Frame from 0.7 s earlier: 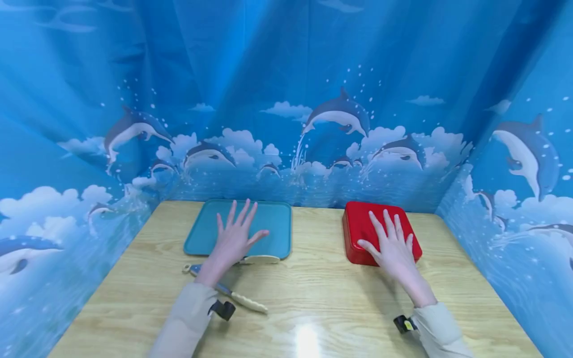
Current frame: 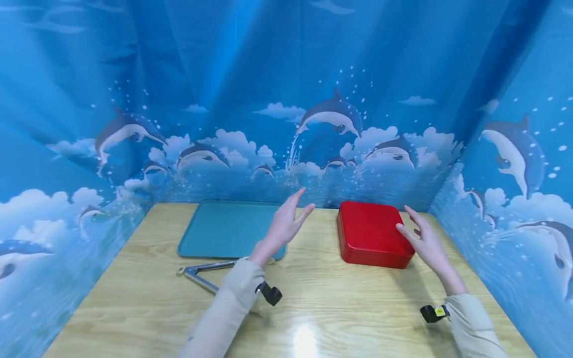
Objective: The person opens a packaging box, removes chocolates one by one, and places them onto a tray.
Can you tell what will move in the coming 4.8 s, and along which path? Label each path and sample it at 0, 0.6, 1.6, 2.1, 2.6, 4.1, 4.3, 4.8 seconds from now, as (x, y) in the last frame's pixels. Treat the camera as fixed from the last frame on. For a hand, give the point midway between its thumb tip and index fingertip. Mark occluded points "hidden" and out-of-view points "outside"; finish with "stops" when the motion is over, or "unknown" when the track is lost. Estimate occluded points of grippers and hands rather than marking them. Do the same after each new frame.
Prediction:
red tin box with compartments: (374, 245) (375, 244) (368, 245) (358, 245) (347, 247) (326, 256) (326, 259) (325, 263)
red square tin lid: (374, 228) (375, 228) (368, 227) (358, 229) (347, 230) (326, 239) (326, 242) (325, 245)
left hand: (309, 196) (353, 231) (345, 239) (335, 240) (324, 242) (301, 255) (299, 259) (298, 263)
right hand: (402, 216) (403, 240) (392, 243) (382, 245) (372, 246) (353, 256) (352, 259) (352, 264)

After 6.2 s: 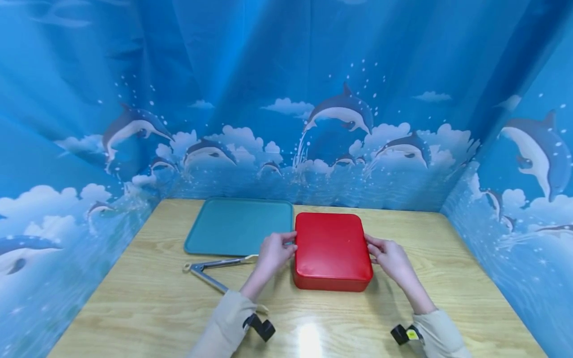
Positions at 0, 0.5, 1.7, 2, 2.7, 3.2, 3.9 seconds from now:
red square tin lid: (332, 245) (332, 238) (331, 218) (334, 215) (325, 233) (322, 223) (327, 230)
left hand: (296, 240) (296, 231) (289, 212) (287, 210) (285, 222) (279, 214) (286, 215)
right hand: (365, 242) (367, 236) (367, 222) (367, 224) (363, 228) (368, 216) (366, 228)

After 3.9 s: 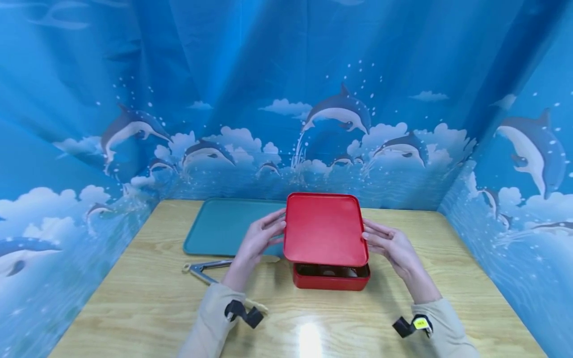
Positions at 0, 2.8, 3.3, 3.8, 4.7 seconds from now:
red square tin lid: (325, 230) (411, 264) stops
right hand: (364, 227) (443, 263) (442, 260) (413, 231) (359, 236)

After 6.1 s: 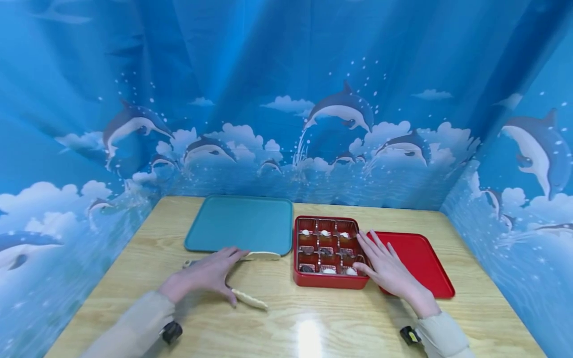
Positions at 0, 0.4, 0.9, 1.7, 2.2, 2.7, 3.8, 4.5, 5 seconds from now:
metal tongs with cream tips: (226, 273) (226, 270) (227, 251) (240, 216) (261, 196) (285, 192) (303, 199) stops
left hand: (243, 277) (241, 273) (244, 253) (263, 220) (283, 203) (298, 206) (311, 210) stops

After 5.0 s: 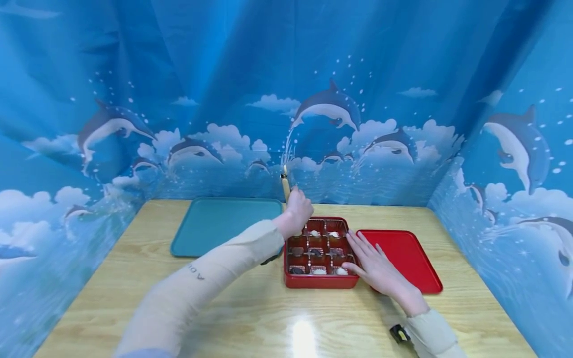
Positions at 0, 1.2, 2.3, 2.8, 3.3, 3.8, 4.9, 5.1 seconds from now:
metal tongs with cream tips: (292, 201) (289, 201) (256, 206) (219, 201) (167, 193) (177, 192) (198, 195) (212, 197)
white oval chocolate: hidden hidden (297, 220) (264, 209) (216, 199) (209, 206) hidden hidden
left hand: (300, 211) (295, 215) (276, 212) (239, 204) (193, 197) (190, 198) (221, 193) (238, 196)

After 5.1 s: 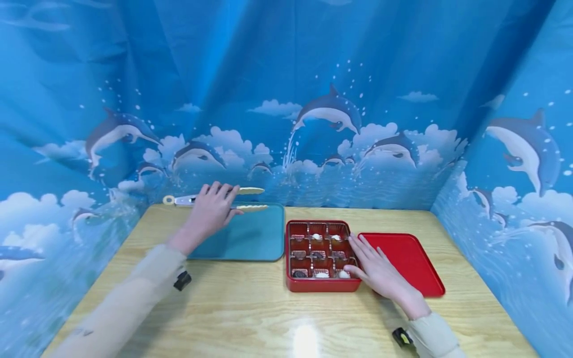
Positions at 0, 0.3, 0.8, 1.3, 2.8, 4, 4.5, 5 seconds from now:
metal tongs with cream tips: (215, 200) (240, 199) (275, 198) (302, 198) (304, 202) (315, 207) (295, 209) (269, 209)
white oval chocolate: (317, 237) (317, 237) (317, 237) (317, 237) (318, 236) hidden (318, 236) (307, 223)
left hand: (240, 199) (264, 201) (295, 205) (311, 210) (311, 214) (316, 222) (308, 217) (290, 215)

